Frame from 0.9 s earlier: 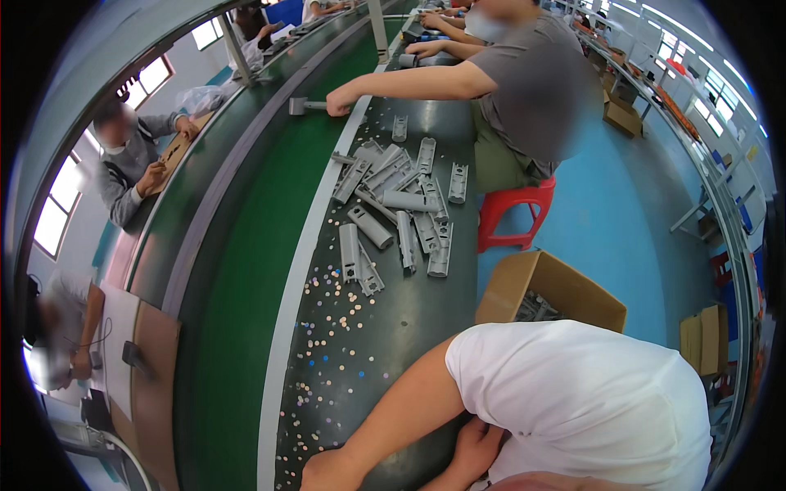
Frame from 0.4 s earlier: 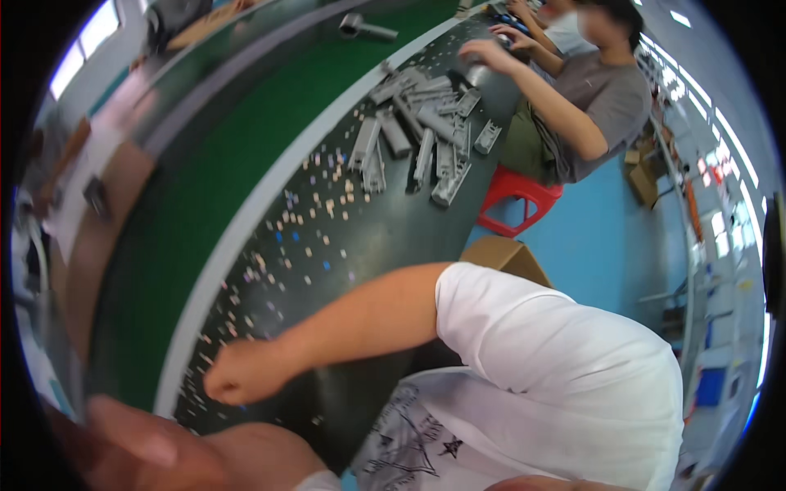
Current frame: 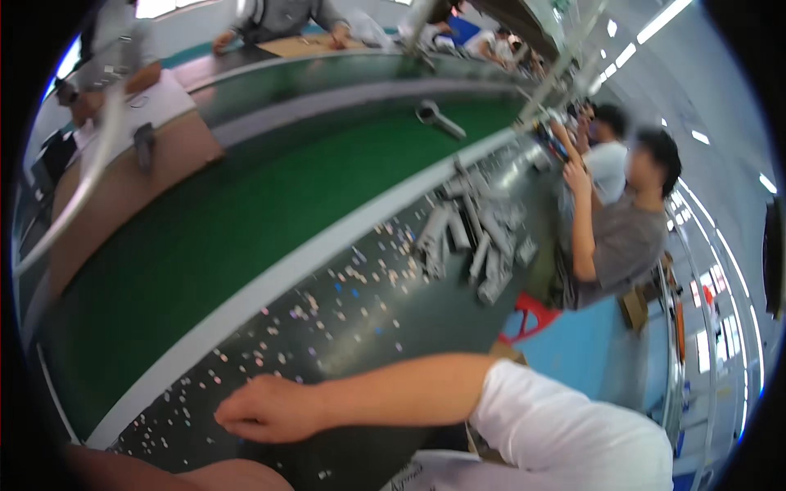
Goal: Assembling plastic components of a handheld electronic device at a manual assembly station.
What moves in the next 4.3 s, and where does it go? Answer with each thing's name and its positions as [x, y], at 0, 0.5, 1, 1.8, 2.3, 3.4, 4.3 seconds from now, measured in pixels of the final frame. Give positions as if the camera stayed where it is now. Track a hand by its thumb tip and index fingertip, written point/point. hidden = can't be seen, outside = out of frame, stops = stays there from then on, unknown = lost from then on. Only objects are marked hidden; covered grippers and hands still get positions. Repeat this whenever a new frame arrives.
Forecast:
gray plastic hair dryer housing: [438, 119] [438, 119] [438, 119] [438, 119] [438, 119] [294, 121] [95, 173]
right hand: [237, 429]/[232, 425] [227, 415]/[226, 415] [238, 418]/[241, 414] [231, 415]/[225, 409] [239, 421]/[232, 413] [323, 111]/[325, 115] [240, 412]/[228, 411]

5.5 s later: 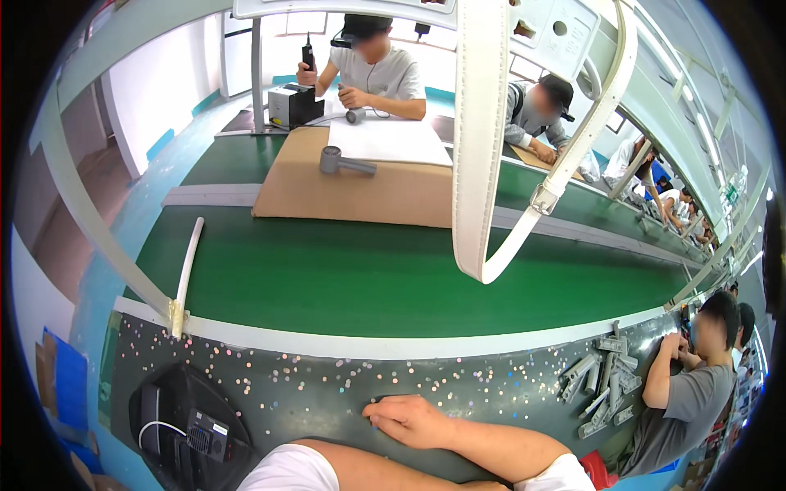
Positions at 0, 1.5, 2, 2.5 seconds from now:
right hand: [377, 420]/[366, 414] [358, 417]/[352, 412] stops

